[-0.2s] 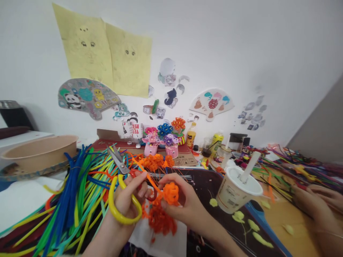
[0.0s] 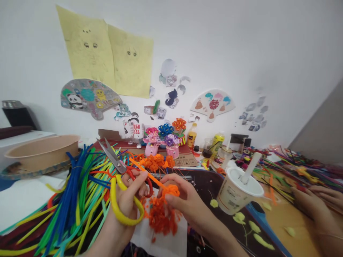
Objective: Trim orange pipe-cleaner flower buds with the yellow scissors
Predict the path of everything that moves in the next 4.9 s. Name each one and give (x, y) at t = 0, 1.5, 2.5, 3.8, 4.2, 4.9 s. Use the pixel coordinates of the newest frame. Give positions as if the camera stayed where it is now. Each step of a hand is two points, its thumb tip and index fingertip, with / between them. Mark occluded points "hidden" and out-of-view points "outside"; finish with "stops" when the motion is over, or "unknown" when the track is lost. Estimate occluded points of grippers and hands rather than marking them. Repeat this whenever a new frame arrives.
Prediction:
yellow and red handled scissors: (124, 178) (131, 182) (129, 181) (155, 182) (154, 185) (155, 187)
orange pipe-cleaner flower with stem: (169, 191) (165, 195) (164, 199) (180, 174) (178, 176) (178, 177)
left hand: (154, 172)/(140, 178) (155, 172)/(148, 186) (155, 173)/(148, 184) (159, 185)/(152, 188) (158, 185)/(151, 190) (152, 192)/(149, 189)
right hand: (163, 199)/(163, 184) (163, 214)/(159, 183) (160, 209)/(159, 198) (176, 180)/(174, 169) (177, 179)/(173, 173) (178, 174)/(175, 175)

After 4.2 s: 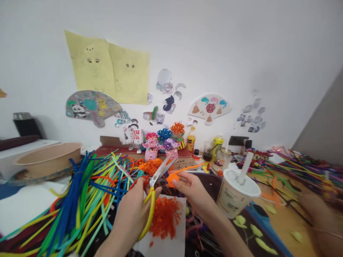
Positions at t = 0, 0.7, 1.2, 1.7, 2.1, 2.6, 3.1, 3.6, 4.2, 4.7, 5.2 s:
yellow and red handled scissors: (151, 188) (153, 191) (153, 190) (155, 193) (156, 193) stops
orange pipe-cleaner flower with stem: (174, 178) (173, 179) (174, 179) (176, 182) (177, 184) (177, 184) (176, 185) (175, 187) (174, 188) (173, 189) (169, 194)
left hand: (154, 188)/(148, 193) (149, 196)/(146, 192) (152, 196)/(148, 191) (156, 199)/(151, 203) (157, 200)/(151, 200) (154, 200)/(150, 202) (155, 199)/(149, 201) (153, 200)/(149, 202) (155, 200)/(151, 199) (155, 199)/(153, 200) (157, 200)/(152, 202)
right hand: (171, 180)/(169, 176) (172, 176)/(171, 177) (174, 171)/(172, 178) (177, 176)/(174, 177) (177, 178)/(173, 176) (176, 180)/(174, 177) (177, 180)/(175, 180) (177, 181)/(175, 184) (175, 181)/(173, 183) (173, 183)/(171, 182) (169, 187)/(165, 187)

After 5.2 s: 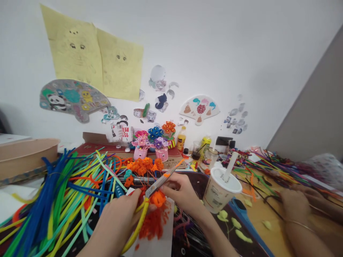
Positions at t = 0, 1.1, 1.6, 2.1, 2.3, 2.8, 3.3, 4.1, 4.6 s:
right hand: (159, 188)/(155, 188) (165, 182)/(165, 187) (163, 182)/(163, 187) (162, 185)/(162, 189) (162, 184)/(162, 189) (163, 182)/(161, 183) (164, 182)/(163, 184) (161, 184)/(160, 189) (162, 183)/(161, 187)

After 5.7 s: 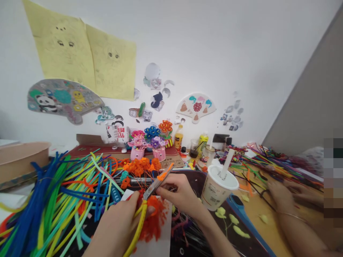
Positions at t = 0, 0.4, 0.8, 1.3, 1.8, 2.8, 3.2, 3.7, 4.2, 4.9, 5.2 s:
right hand: (156, 189)/(154, 195) (158, 185)/(157, 190) (160, 183)/(161, 191) (161, 182)/(159, 187) (164, 184)/(165, 194) (162, 187)/(163, 196) (162, 188)/(166, 198) (162, 189)/(163, 197) (164, 183)/(162, 185) (161, 189)/(160, 195) (161, 187)/(161, 195)

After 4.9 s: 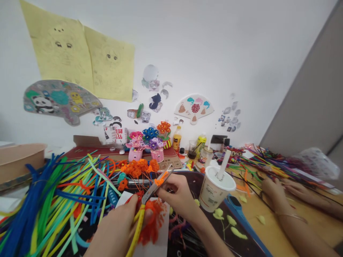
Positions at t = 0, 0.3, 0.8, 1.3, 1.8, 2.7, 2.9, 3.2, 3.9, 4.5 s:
yellow and red handled scissors: (143, 203) (143, 204) (142, 202) (136, 199) (126, 193) (124, 193) (124, 193) (128, 195) (140, 200) (137, 204)
orange pipe-cleaner flower with stem: (151, 206) (151, 207) (152, 206) (156, 209) (162, 224) (158, 234) (146, 249) outside (153, 213) (147, 222)
left hand: (143, 208)/(142, 211) (143, 208)/(143, 212) (144, 207)/(143, 211) (144, 199)/(138, 217) (145, 187)/(135, 203) unknown
right hand: (158, 190)/(157, 196) (159, 189)/(158, 197) (156, 187)/(155, 194) (158, 183)/(160, 191) (151, 199)/(155, 206) (145, 214)/(151, 223) (143, 222)/(147, 224) (142, 226)/(146, 224) (160, 180)/(167, 192) (153, 188)/(157, 195)

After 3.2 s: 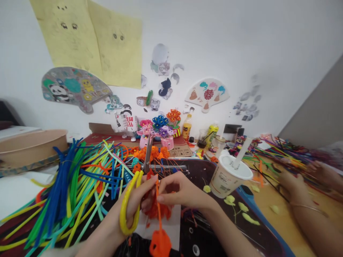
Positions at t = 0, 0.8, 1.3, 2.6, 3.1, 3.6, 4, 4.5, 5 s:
yellow and red handled scissors: (143, 177) (153, 182) (151, 185) (154, 185) stops
orange pipe-cleaner flower with stem: (160, 236) (167, 194) (162, 201) (165, 190) stops
right hand: (158, 203)/(161, 202) (173, 164)/(179, 175) (167, 171)/(170, 178) (167, 175)/(162, 178) (167, 175)/(162, 178) (169, 174)/(164, 176) (167, 175)/(160, 177) (169, 176)/(164, 180) (169, 175)/(165, 179)

